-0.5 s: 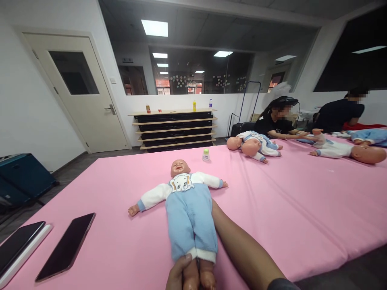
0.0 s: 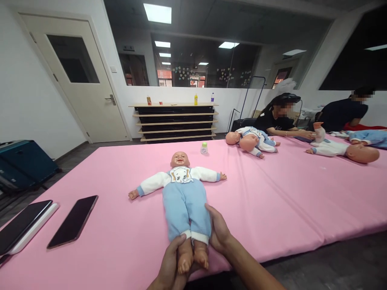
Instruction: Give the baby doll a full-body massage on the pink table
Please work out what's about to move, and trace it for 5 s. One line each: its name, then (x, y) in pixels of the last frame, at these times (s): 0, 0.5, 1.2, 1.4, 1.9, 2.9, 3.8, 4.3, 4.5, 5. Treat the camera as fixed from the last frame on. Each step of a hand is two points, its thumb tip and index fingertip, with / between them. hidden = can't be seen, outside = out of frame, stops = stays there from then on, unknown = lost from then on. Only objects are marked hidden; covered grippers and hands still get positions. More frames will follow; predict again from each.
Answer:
right hand: (205, 197)/(193, 200) (198, 228)/(207, 199) (198, 230)/(204, 203) (197, 227)/(204, 203) (191, 200)/(196, 183) (194, 163)/(196, 159) (182, 155)/(183, 151) (183, 154)/(182, 152) (184, 153)/(182, 152) (182, 156)/(182, 152)

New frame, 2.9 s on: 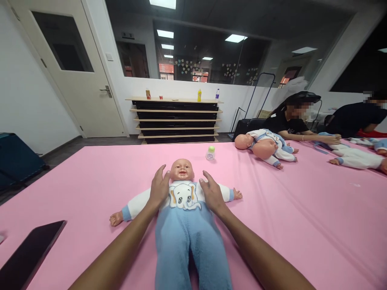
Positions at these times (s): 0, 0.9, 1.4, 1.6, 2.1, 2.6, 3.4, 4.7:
left hand: (169, 172)/(166, 165) (180, 163)/(179, 158) (180, 166)/(180, 160) (179, 165)/(180, 160) (180, 166)/(180, 160) (178, 164)/(180, 160) (177, 163)/(180, 160) (177, 162)/(180, 160)
right hand: (201, 180)/(203, 171) (185, 164)/(186, 159) (186, 164)/(185, 160) (188, 162)/(185, 160) (185, 166)/(185, 160) (187, 164)/(185, 160) stops

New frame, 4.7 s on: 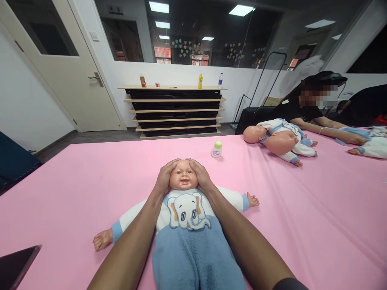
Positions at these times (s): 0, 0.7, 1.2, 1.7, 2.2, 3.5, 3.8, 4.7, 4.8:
baby doll in blue and white elephant romper: (189, 234) (188, 234) (188, 234) (188, 234) (189, 233) (189, 234) (188, 234) (187, 222) (187, 221)
right hand: (191, 163)/(187, 160) (191, 163)/(187, 160) (189, 166)/(187, 160) (191, 164)/(187, 160) (190, 164)/(187, 160) (193, 163)/(189, 159) (186, 176)/(191, 161) (181, 180)/(193, 154) (181, 181)/(192, 155)

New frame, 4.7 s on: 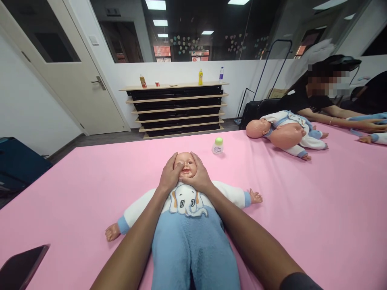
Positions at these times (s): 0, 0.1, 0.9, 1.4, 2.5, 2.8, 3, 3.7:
left hand: (182, 161)/(178, 152) (182, 165)/(177, 152) (184, 178)/(176, 153) (183, 176)/(176, 153) (191, 179)/(179, 153) (188, 178)/(178, 153) (183, 172)/(178, 154) (179, 166)/(177, 153)
right hand: (180, 179)/(192, 152) (180, 179)/(191, 152) (186, 180)/(191, 152) (188, 179)/(191, 152) (187, 174)/(191, 151) (190, 172)/(191, 151) (191, 168)/(191, 152) (189, 171)/(190, 151)

